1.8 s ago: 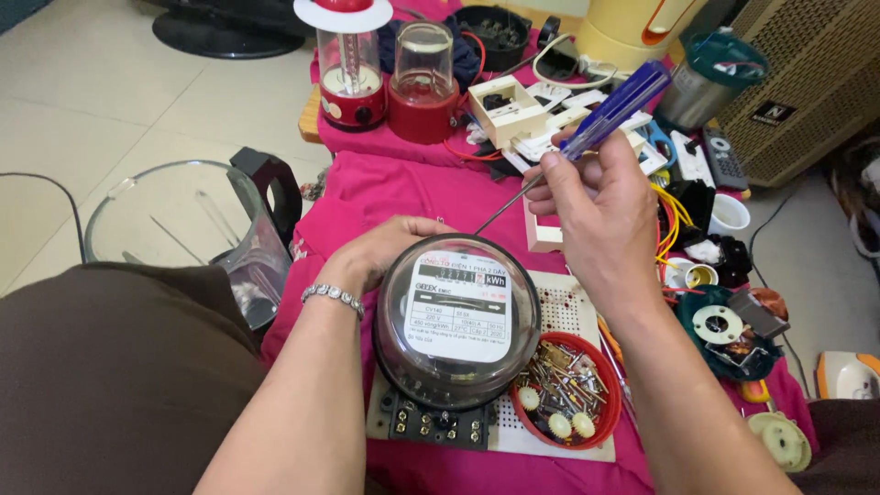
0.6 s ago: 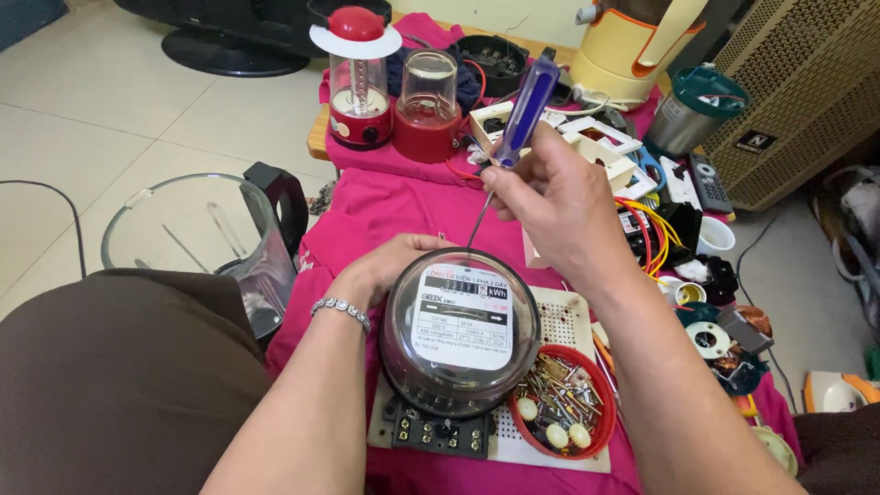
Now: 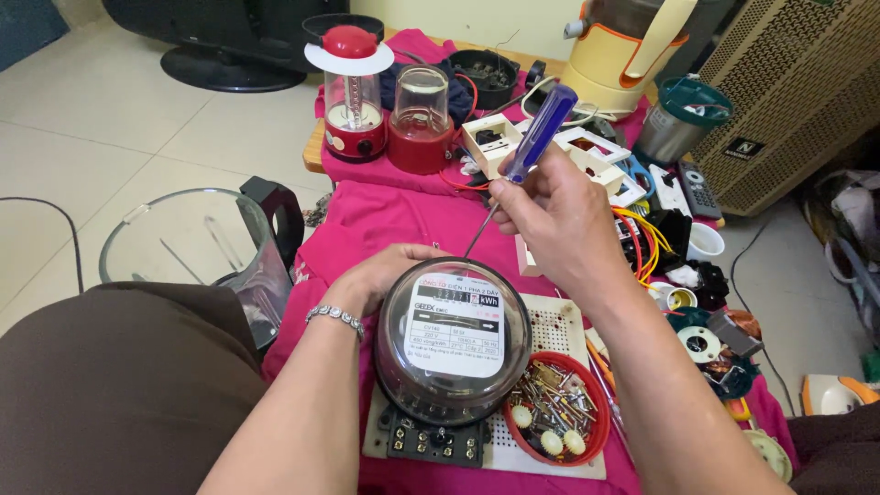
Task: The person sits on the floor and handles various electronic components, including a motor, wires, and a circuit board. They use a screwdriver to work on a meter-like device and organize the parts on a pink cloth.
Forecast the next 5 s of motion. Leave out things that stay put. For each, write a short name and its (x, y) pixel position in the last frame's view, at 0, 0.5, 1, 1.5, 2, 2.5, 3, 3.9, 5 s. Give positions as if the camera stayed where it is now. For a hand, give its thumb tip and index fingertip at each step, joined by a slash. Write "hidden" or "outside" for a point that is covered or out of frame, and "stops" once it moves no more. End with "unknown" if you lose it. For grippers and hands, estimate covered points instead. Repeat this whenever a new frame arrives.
blue-handled screwdriver: (517, 170) (529, 167) (541, 162) (535, 153) (528, 149) (523, 150) (509, 153) (487, 150) (465, 146)
right hand: (498, 190)/(503, 171) (509, 180)/(517, 166) (526, 171)/(531, 163) (518, 166)/(528, 157) (512, 161)/(522, 145) (506, 164)/(517, 146) (489, 172)/(507, 156) (457, 153)/(486, 145) (488, 10)/(467, 77)

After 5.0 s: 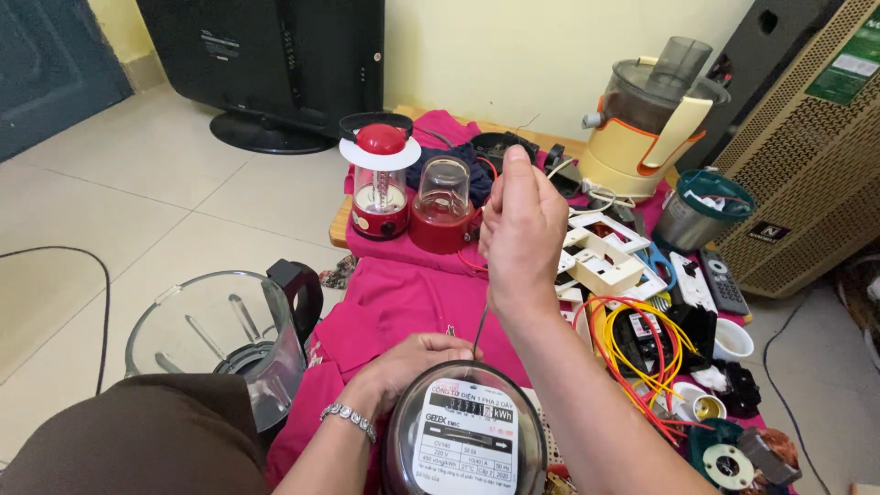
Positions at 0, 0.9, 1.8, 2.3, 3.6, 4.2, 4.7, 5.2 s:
blue-handled screwdriver: (494, 268) hidden (486, 254) (476, 253) (483, 259) (491, 268) (492, 269) (509, 275)
right hand: (521, 150)/(499, 205) (512, 161)/(471, 214) (495, 153)/(475, 196) (483, 160)/(453, 221) (478, 203)/(478, 192) (502, 218)/(482, 191) (485, 265)/(480, 209) (510, 261)/(501, 238)

